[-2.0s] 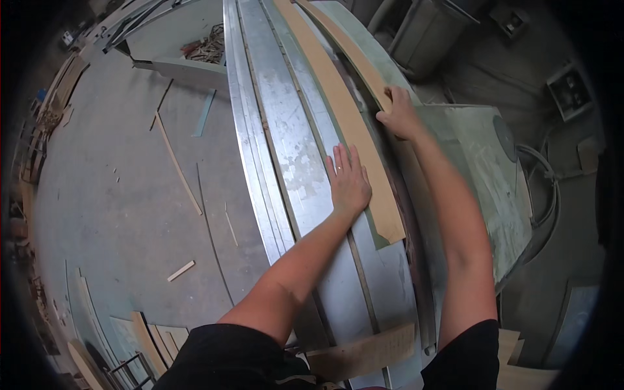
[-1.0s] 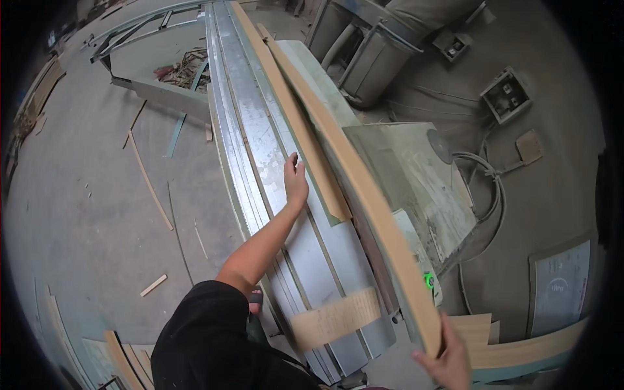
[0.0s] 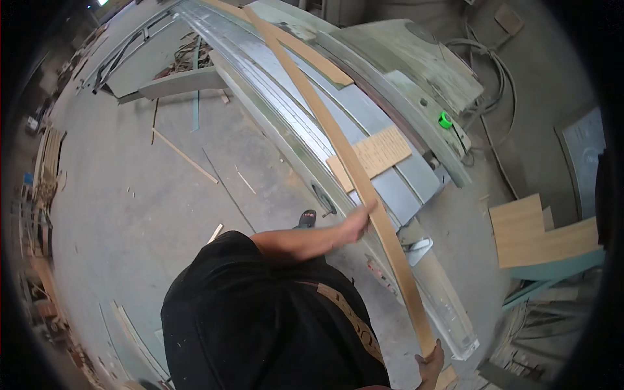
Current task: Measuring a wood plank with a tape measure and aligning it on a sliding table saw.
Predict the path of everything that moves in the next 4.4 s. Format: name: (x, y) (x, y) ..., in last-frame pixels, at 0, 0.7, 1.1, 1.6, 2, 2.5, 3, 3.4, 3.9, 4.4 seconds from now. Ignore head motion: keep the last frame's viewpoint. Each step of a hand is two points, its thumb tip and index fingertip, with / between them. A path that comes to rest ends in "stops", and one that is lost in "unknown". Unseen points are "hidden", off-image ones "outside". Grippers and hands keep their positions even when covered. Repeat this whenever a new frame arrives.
narrow wood strip: (359, 180) (355, 166) (353, 173) (348, 147) (345, 119) (341, 124) stops
green tape measure: (445, 121) (445, 121) (445, 121) (445, 121) (445, 121) (443, 118) (394, 145) (362, 135) (359, 115) (359, 112)
left hand: (375, 200)/(383, 208) (380, 195)/(387, 200) (342, 148)/(347, 154) (330, 132)/(325, 141) (318, 135)/(313, 143) (280, 183)/(277, 193) (377, 153)/(378, 154) (323, 154)/(320, 157) (309, 142)/(305, 138) (316, 141)/(315, 140)
right hand: (419, 358)/(439, 338) (432, 359)/(446, 347) (443, 324)/(456, 304) (436, 289)/(445, 273) (462, 154)/(468, 148) (439, 122)/(439, 112) (389, 160)/(378, 138) (359, 142)/(352, 136) (354, 116)/(354, 114) (353, 112)/(352, 111)

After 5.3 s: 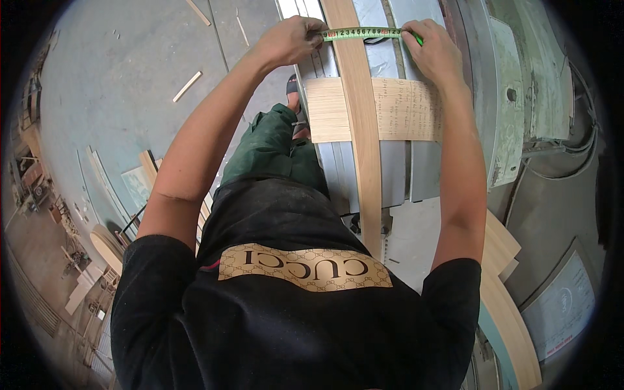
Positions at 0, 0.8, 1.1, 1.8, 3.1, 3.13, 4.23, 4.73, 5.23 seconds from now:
narrow wood strip: (354, 61) (354, 61) (354, 61) (354, 61) (331, 23) (329, 18) (210, 278) (198, 286) (177, 254)
green tape measure: (417, 39) (417, 39) (416, 39) (414, 39) (508, 142) stops
left hand: (318, 37)/(324, 30) (319, 38)/(323, 30) (319, 37)/(322, 30) (316, 37)/(320, 32) (346, 10)/(345, 22) (340, 7)/(347, 21) (255, 316)/(272, 287) (221, 305)/(212, 299) (187, 258)/(183, 250)
right hand: (407, 31)/(407, 27) (406, 32)/(407, 28) (405, 32)/(406, 27) (404, 31)/(404, 28) (400, 203)/(420, 181) (385, 212)/(408, 187) (195, 232)/(219, 250) (136, 208)/(139, 219) (111, 161)/(104, 162)

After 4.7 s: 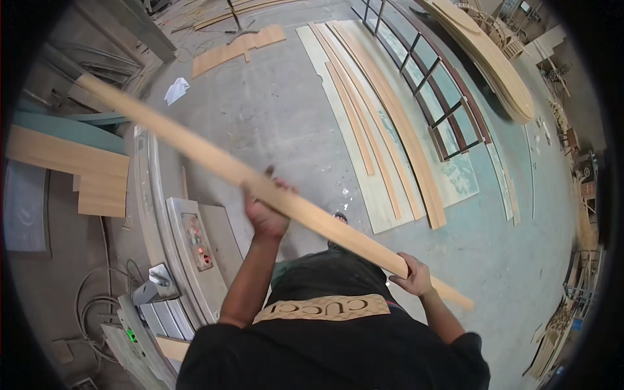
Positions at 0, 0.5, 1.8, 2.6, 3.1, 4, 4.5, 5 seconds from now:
narrow wood strip: (288, 202) (375, 166) (389, 100) hidden hidden hidden hidden hidden
metal sliding saw table: (171, 322) (171, 322) (171, 322) (171, 322) (171, 322) outside outside outside
left hand: (243, 182)/(272, 169) (368, 144)/(375, 154) (252, 188)/(252, 193) (250, 127)/(243, 130) (204, 235)/(199, 231) outside outside outside
right hand: (390, 280)/(399, 256) (408, 325)/(428, 318) (403, 133)/(414, 134) (294, 166)/(293, 168) (244, 208)/(242, 207) (180, 297)/(170, 290) (177, 280)/(172, 270) (180, 261)/(173, 257)

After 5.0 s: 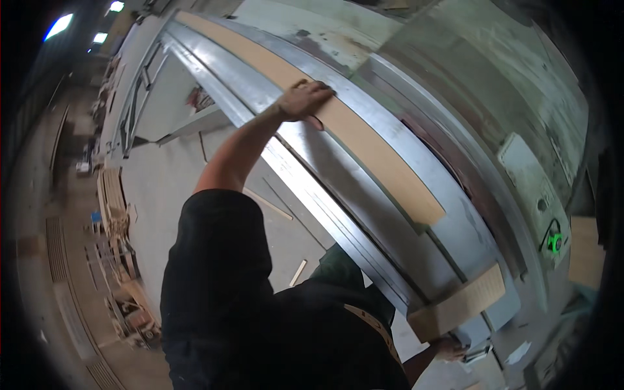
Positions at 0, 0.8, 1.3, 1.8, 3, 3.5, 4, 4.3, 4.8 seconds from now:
wide wood plank with green edge: (307, 90) (339, 144) (300, 114) (277, 84) (281, 98) (239, 62) (230, 51) (202, 42) (195, 34)
metal sliding saw table: (288, 122) (311, 154) (304, 132) (283, 106) (290, 132) (228, 77) (211, 61) (208, 58) (199, 54)
left hand: (322, 132)/(332, 91) (327, 165)/(340, 121) (338, 167)/(350, 123) (360, 176)/(369, 127) (228, 92)/(227, 78) (214, 91)/(220, 79) (192, 48)/(188, 44) (195, 39)/(187, 41) (193, 30)/(186, 35)
right hand: (463, 346)/(469, 348) (464, 352)/(474, 354) (477, 353)/(482, 357) (461, 204)/(491, 200) (255, 106)/(266, 86) (264, 110)/(273, 87) (240, 102)/(257, 73) (240, 97)/(253, 66) (225, 88)/(244, 46)

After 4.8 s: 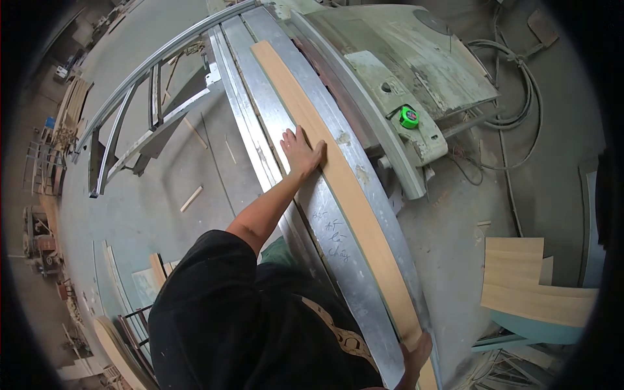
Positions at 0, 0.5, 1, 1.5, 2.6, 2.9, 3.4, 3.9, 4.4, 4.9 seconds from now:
wide wood plank with green edge: (369, 229) (378, 251) (374, 248) (347, 185) (360, 131) (355, 129) (361, 144) (361, 140) (357, 132) (343, 95)
metal sliding saw table: (327, 210) (318, 241) (310, 227) (303, 208) (312, 178) stops
left hand: (323, 143)/(297, 126) (324, 145)/(303, 129) (310, 136)/(294, 120) (316, 116)/(293, 96) (322, 48)/(294, 38) (317, 43)/(291, 35) unknown
right hand: (400, 345)/(423, 329) (382, 310)/(413, 295) (374, 288)/(404, 275) (381, 312)/(407, 294) (395, 259)/(413, 251) (387, 257)/(412, 243) (392, 243)/(409, 235) (393, 236)/(408, 230) (386, 234)/(406, 224) (378, 228)/(401, 208)

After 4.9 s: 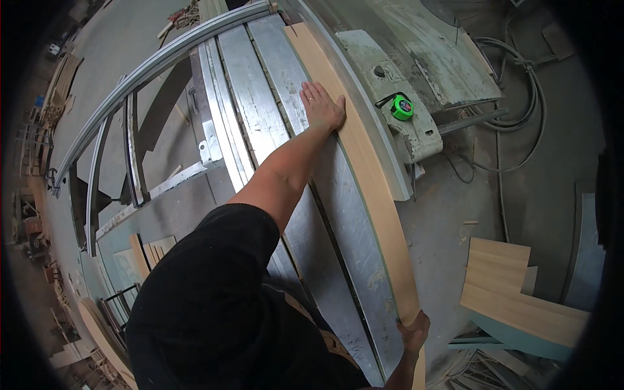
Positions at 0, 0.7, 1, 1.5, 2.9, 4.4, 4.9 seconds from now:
wide wood plank with green edge: (386, 214) (380, 200) (377, 194) (375, 184) (375, 177) (353, 129) (344, 118)
right hand: (397, 324)/(419, 311) (393, 314)/(417, 299) (392, 310)/(417, 294) (395, 291)/(417, 279) (338, 141)/(340, 125) (319, 109)/(319, 97) (310, 99)/(310, 88)

